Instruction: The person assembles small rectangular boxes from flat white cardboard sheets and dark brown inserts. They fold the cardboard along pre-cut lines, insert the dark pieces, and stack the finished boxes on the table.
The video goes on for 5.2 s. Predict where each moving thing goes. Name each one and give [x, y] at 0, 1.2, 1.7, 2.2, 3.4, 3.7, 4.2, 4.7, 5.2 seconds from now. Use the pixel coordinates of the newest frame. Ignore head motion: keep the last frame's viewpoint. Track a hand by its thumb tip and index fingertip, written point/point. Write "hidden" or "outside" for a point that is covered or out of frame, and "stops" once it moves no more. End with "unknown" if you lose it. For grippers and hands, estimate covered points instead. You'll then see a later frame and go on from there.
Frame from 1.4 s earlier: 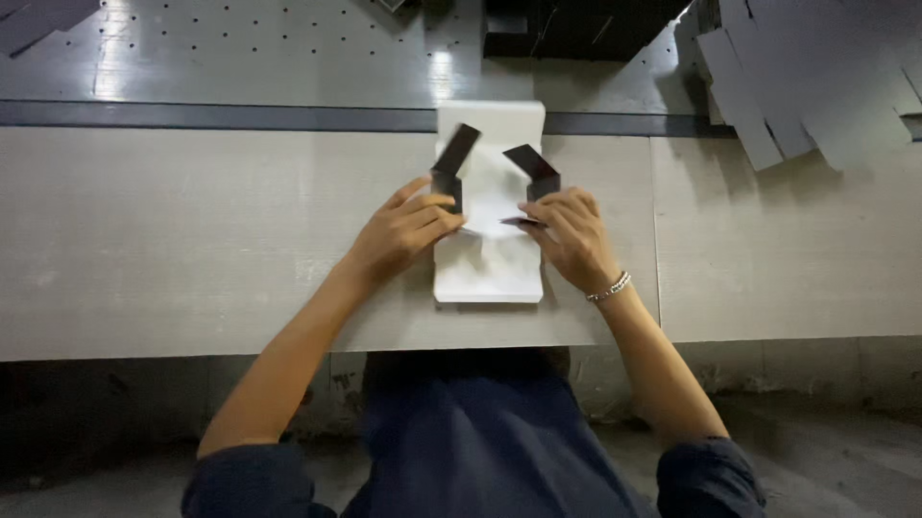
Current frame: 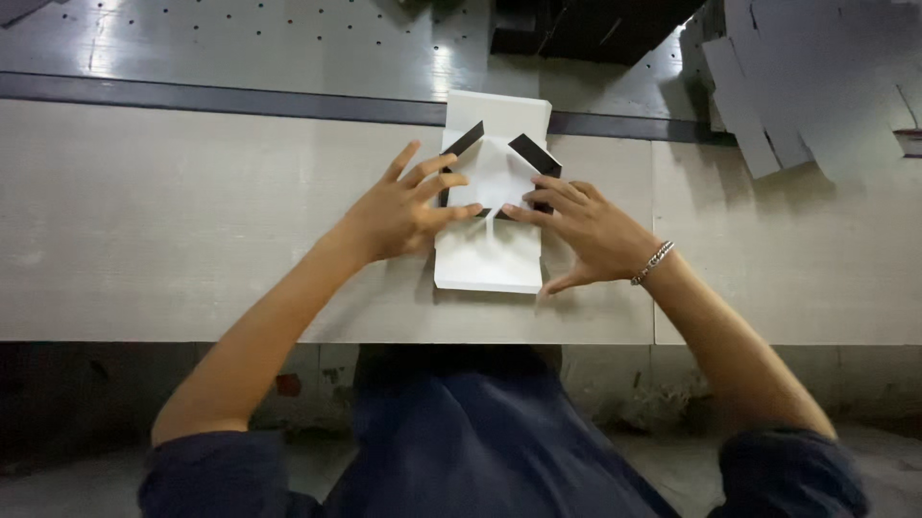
folded dark brown cardboard box with white inside: [493, 194] [497, 172] [496, 204] [502, 217] [485, 221] [489, 201] [494, 195] [498, 194] [491, 212]
left hand: [440, 225]/[475, 211] [461, 211]/[459, 193] [449, 230]/[467, 226] [454, 289]/[460, 260] [465, 268]/[472, 260] [464, 246]/[468, 244] [485, 248]/[482, 242] [497, 265]/[480, 235] [460, 274]/[471, 246]
right hand: [536, 302]/[504, 212] [524, 222]/[532, 212] [495, 251]/[505, 246] [500, 266]/[510, 263] [510, 298]/[502, 263] [510, 257]/[497, 254] [525, 246]/[519, 247] [531, 269]/[517, 254] [503, 254]/[503, 248]

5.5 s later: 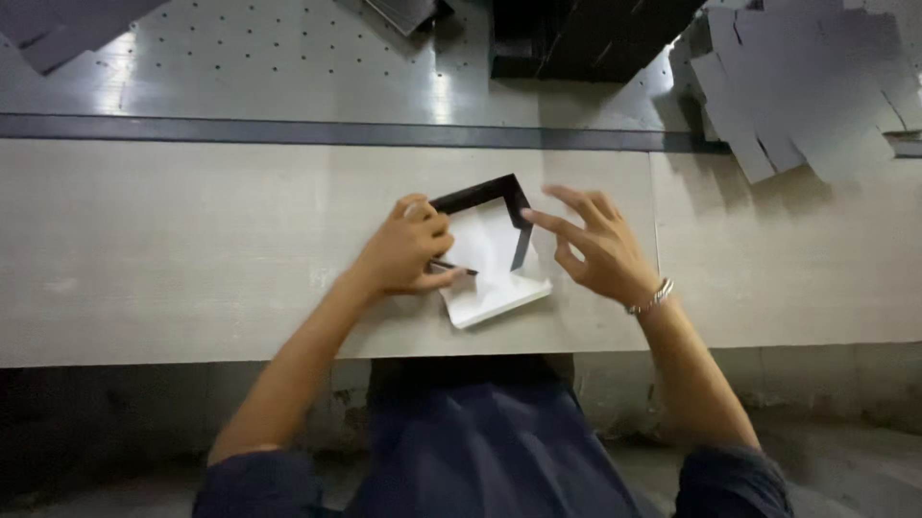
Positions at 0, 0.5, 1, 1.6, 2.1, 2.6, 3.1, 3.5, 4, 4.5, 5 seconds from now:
folded dark brown cardboard box with white inside: [483, 237] [481, 213] [482, 214] [479, 215] [484, 205] [483, 202] [485, 214] [485, 229] [490, 235] [491, 228] [488, 225]
left hand: [463, 274]/[437, 255] [463, 219]/[447, 227] [468, 217]/[450, 222] [441, 238]/[457, 231] [456, 223]/[458, 201] [461, 228]/[446, 214] [458, 249]/[454, 241] [431, 260]/[441, 250] [443, 287]/[463, 278] [483, 316]/[473, 269] [479, 285]/[468, 261]
right hand: [562, 235]/[527, 218] [493, 224]/[498, 224] [493, 224]/[501, 226] [526, 301]/[491, 220] [520, 210]/[515, 193] [495, 255]/[518, 221] [498, 249]/[489, 237] [478, 264]/[483, 256] [486, 276]/[504, 263] [490, 270]/[504, 256] [490, 262]/[495, 250]

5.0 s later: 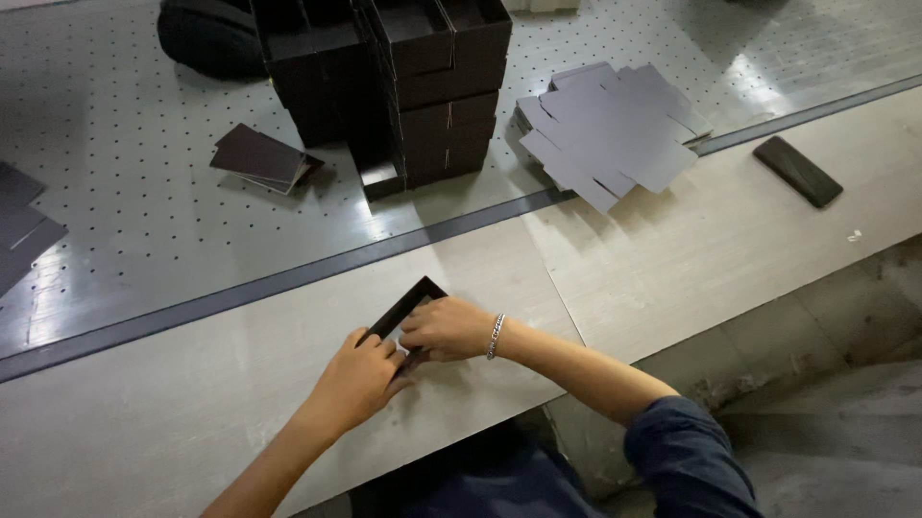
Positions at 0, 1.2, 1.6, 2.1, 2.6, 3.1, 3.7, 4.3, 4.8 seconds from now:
folded dark brown cardboard box with white inside: [403, 327] [384, 321] [386, 315] [384, 320] [389, 319] [388, 318] [374, 297] [380, 288] [379, 287]
pile of dark brown inserts: [265, 158] [265, 158] [265, 158] [265, 158] [265, 158] [265, 158] [265, 158] [257, 156] [243, 162]
left hand: [413, 384]/[398, 364] [390, 352]/[395, 341] [416, 356]/[397, 336] [414, 352]/[399, 333] [405, 358]/[400, 336] [409, 354]/[404, 331] [344, 234]/[326, 216] [324, 184]/[326, 155] [309, 192]/[309, 172]
right hand: [415, 359]/[415, 347] [437, 335]/[414, 334] [440, 338]/[424, 336] [445, 350]/[429, 340] [445, 361]/[429, 341] [432, 375]/[415, 340] [420, 330]/[415, 332] [419, 337]/[418, 331] [416, 337]/[415, 330]

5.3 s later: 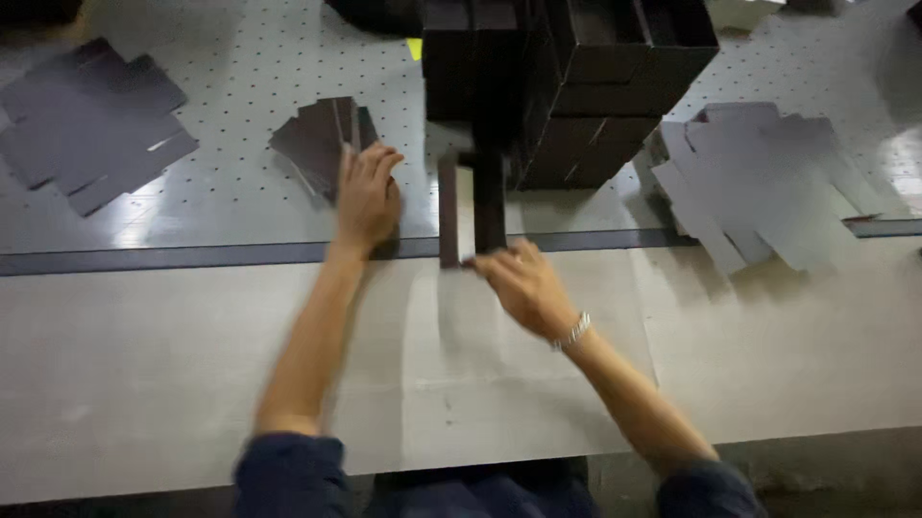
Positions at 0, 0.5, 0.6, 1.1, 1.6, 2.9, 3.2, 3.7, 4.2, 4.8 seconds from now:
folded dark brown cardboard box with white inside: [473, 210] [435, 189] [434, 194] [411, 205] [420, 199] [478, 224] [480, 225] [488, 222] [477, 227] [441, 203]
dark brown rectangular insert: hidden hidden hidden [298, 144] [456, 209] [479, 222] [481, 225] [503, 220] [476, 223] [440, 203]
left hand: [392, 181]/[401, 157] [432, 229]/[421, 217] [443, 238]/[429, 213] [319, 167]/[318, 155] [412, 223]/[415, 190] [459, 253]/[429, 208] [461, 253]/[454, 237] [495, 231]/[513, 228] [487, 264]/[505, 251] [467, 252]/[474, 235]
right hand: [486, 271]/[474, 269] [446, 241]/[439, 212] [449, 239]/[438, 217] [445, 249]/[445, 225] [505, 204]/[503, 180] [519, 210]/[524, 199] [506, 219]/[519, 204] [552, 190]/[534, 205] [535, 194]/[527, 192] [540, 209]/[517, 204]

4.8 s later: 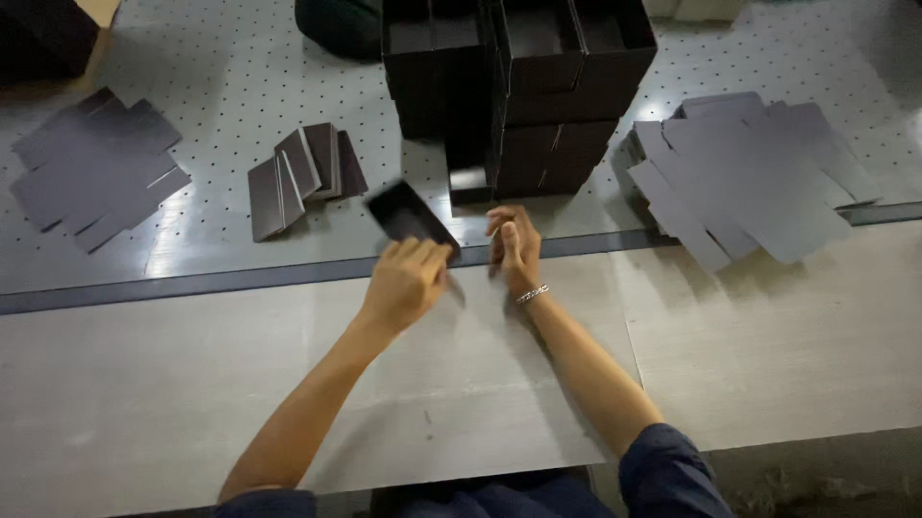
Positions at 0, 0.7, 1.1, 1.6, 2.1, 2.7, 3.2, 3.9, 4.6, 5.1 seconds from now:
folded dark brown cardboard box with white inside: [412, 222] [426, 171] [428, 165] [428, 194] stops
flat die-cut white and brown cardboard sheet: [749, 180] [749, 180] [749, 180] [747, 178] [919, 145] [600, 293] [479, 334] [480, 370] [482, 357] [485, 354]
left hand: [442, 267]/[448, 251] [432, 203]/[442, 190] [427, 203]/[436, 181] [464, 350]/[457, 301] [449, 341]/[440, 303] [503, 380]/[529, 369] [481, 439]/[478, 387] [441, 477]/[451, 410] [481, 431]/[473, 361] [480, 457]/[468, 365]
right hand: [506, 222]/[487, 217] [502, 215]/[491, 217] [505, 214]/[493, 220] [654, 225]/[672, 201] outside [732, 271]/[730, 276] [533, 460]/[527, 364] [531, 416]/[510, 410] [507, 367]/[505, 328] [517, 373]/[504, 335]

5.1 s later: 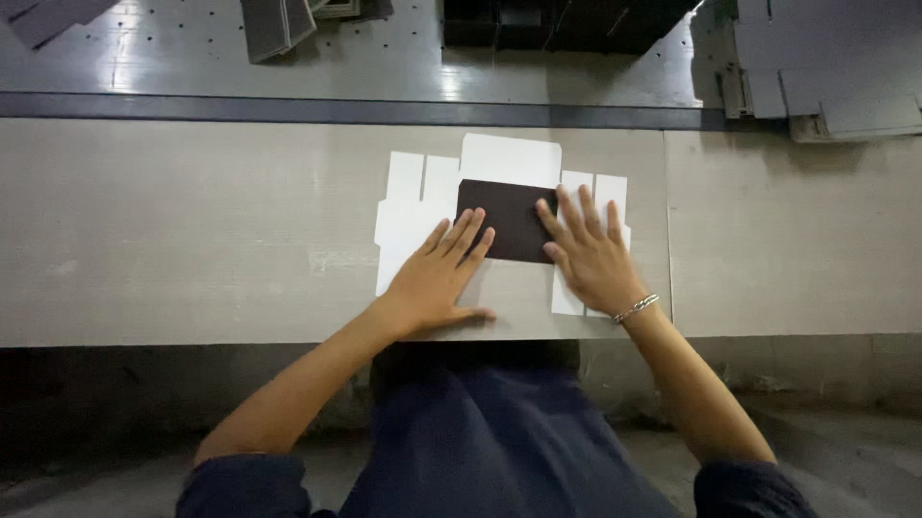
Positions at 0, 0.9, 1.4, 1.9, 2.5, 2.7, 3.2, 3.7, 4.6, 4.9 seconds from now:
flat die-cut white and brown cardboard sheet: [504, 227] [499, 228] [496, 219] [493, 214] [497, 219] [496, 217] [489, 222] [528, 212] [490, 217] [487, 212]
left hand: [498, 323]/[492, 232] [475, 279]/[474, 270] [512, 337]/[507, 257] [514, 358]/[495, 254] [482, 268]/[491, 255] [485, 245]/[498, 217] [495, 243]/[497, 233] [435, 254]/[468, 230] [446, 297]/[471, 246] [457, 225]/[439, 209]
right hand: [546, 245]/[536, 204] [533, 283]/[531, 256] [508, 265]/[514, 218] [528, 267]/[527, 220] [516, 267]/[521, 258] [523, 230]/[523, 221] [539, 216]/[530, 188] [637, 201]/[627, 186] [561, 293]/[529, 248] [522, 221]/[540, 196]

